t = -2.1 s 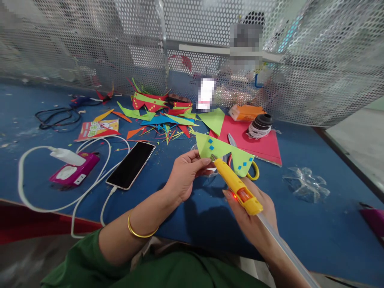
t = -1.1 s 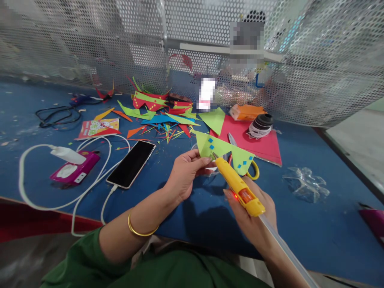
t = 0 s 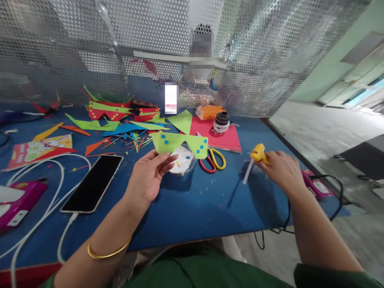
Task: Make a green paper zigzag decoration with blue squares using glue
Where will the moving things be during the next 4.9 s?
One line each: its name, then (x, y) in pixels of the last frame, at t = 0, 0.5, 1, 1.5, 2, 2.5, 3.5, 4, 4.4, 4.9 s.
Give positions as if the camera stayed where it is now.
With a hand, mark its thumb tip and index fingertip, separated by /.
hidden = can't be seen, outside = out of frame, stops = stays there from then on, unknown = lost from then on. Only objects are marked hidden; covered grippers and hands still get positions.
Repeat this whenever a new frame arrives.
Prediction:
green paper zigzag with blue squares: (182, 140) (166, 134) (155, 133) (154, 135) (153, 135) (156, 133) (195, 150) (200, 149) (199, 150) (190, 143)
small blue paper square: hidden (185, 157) hidden hidden hidden (189, 156) (199, 152) (204, 151) (203, 153) (196, 154)
left hand: (171, 153)/(168, 149) (157, 149)/(153, 147) (150, 148)/(146, 146) (151, 148)/(149, 146) (151, 148)/(149, 145) (151, 149)/(149, 145) (192, 159)/(189, 158) (192, 162)/(186, 165) (194, 167)/(197, 166) (189, 158)/(190, 158)
right hand: (257, 159)/(265, 163) (250, 155)/(253, 151) (191, 155)/(193, 159) (190, 155)/(193, 159) (190, 155)/(192, 159) (192, 156)/(195, 158) (200, 152)/(202, 156) (206, 152)/(208, 156) (206, 154)/(208, 157) (200, 156)/(200, 160)

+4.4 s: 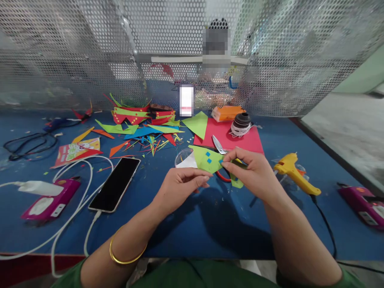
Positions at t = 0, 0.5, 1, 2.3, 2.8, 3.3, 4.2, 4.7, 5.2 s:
green paper zigzag with blue squares: (215, 158) (206, 150) (206, 151) (212, 157) (215, 162) (209, 160) (206, 160) (207, 161) (210, 163)
small blue paper square: (221, 162) (213, 165) (204, 168) (220, 161) (221, 165) (210, 170) (204, 173) stops
left hand: (210, 177)/(213, 176) (205, 167)/(205, 167) (204, 168)/(203, 167) (210, 178)/(209, 177) (211, 172)/(202, 168) (209, 172)/(208, 172) (209, 173)/(208, 170) (209, 173)/(208, 172) (212, 176)/(209, 172)
right hand: (224, 162)/(225, 166) (217, 165)/(216, 170) (210, 169)/(207, 173) (223, 158)/(225, 164) (222, 163)/(226, 168) (215, 166)/(215, 170) (210, 167)/(211, 172) (212, 167)/(213, 167) (214, 166)/(214, 160)

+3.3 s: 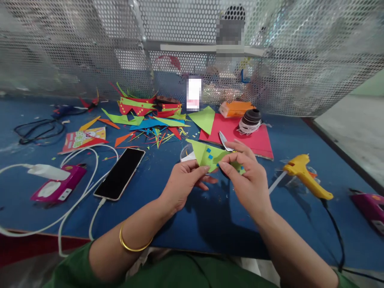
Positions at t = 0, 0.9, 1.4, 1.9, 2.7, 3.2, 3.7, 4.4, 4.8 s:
small blue paper square: (218, 165) (212, 167) (212, 165) (212, 168) (211, 167) (211, 168) (211, 168) (211, 167) (213, 160)
right hand: (223, 161)/(222, 166) (217, 162)/(218, 167) (219, 162)/(220, 162) (221, 161)/(221, 155) (222, 162)/(221, 154) (222, 162)/(221, 155) (222, 162)/(221, 156) (222, 161)/(223, 156) (225, 154)/(225, 149)

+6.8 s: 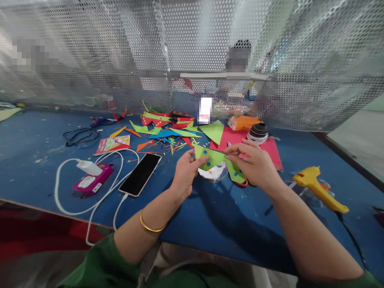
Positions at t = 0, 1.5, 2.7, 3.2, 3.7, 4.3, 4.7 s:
green paper zigzag with blue squares: (219, 158) (219, 152) (220, 142) (220, 149) stops
left hand: (212, 155)/(203, 151) (229, 166)/(225, 166) (190, 142)/(188, 145) (201, 146)/(196, 147) (202, 145)/(199, 151) (209, 152)/(201, 159) (212, 156)/(207, 159)
right hand: (227, 154)/(225, 154) (229, 151)/(225, 152) (243, 152)/(241, 153) (240, 154)/(237, 155) (240, 151)/(246, 161) (239, 151)/(243, 162) (239, 151)/(241, 160)

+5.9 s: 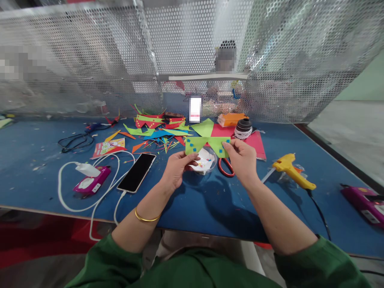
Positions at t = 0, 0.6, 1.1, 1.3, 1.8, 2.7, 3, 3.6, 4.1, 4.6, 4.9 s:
green paper zigzag with blue squares: (208, 142) (212, 139) (211, 145) (210, 145) (176, 119) (140, 125) (139, 130) stops
plain folded green paper: (205, 127) (205, 127) (205, 127) (205, 127) (205, 127) (205, 127) (205, 127) (207, 126) (208, 119) (200, 145) (211, 206)
left hand: (200, 152)/(197, 156) (183, 142)/(181, 151) (203, 146)/(206, 141) (202, 145)/(204, 146) (167, 119)/(169, 118) (144, 119)/(146, 117) (152, 108)/(151, 109) (213, 138)/(202, 134) (206, 122)/(204, 120) (197, 157)/(197, 156) (216, 217)/(209, 215)
right hand: (224, 143)/(226, 151) (228, 140)/(230, 149) (220, 145)/(224, 154) (218, 145)/(221, 152) (216, 147)/(216, 148) (209, 153)/(208, 155) (208, 156)/(205, 160) (215, 148)/(213, 154) (218, 145)/(216, 151) (211, 172)/(232, 134) (208, 261)/(217, 187)

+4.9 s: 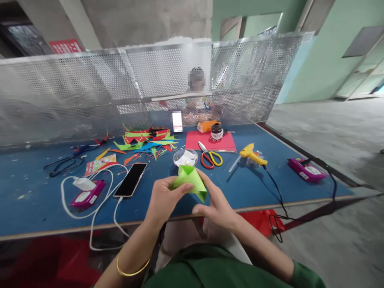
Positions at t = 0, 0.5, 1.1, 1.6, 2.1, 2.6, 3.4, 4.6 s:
plain folded green paper: (190, 181) (193, 196) (200, 181) (202, 182) (203, 187) (208, 183) (211, 184) (178, 188)
left hand: (193, 184)/(190, 187) (182, 187)/(186, 212) (161, 178)/(151, 188) (160, 162)/(152, 164) (163, 156)/(163, 148) (204, 185)/(199, 187) (194, 163)/(198, 166) (175, 192)/(176, 186)
right hand: (191, 213)/(194, 169) (202, 210)/(192, 191) (228, 175)/(228, 172) (231, 170)/(229, 169) (218, 165)/(217, 163) (221, 146)/(217, 148) (222, 167)/(225, 173) (209, 190)/(212, 179)

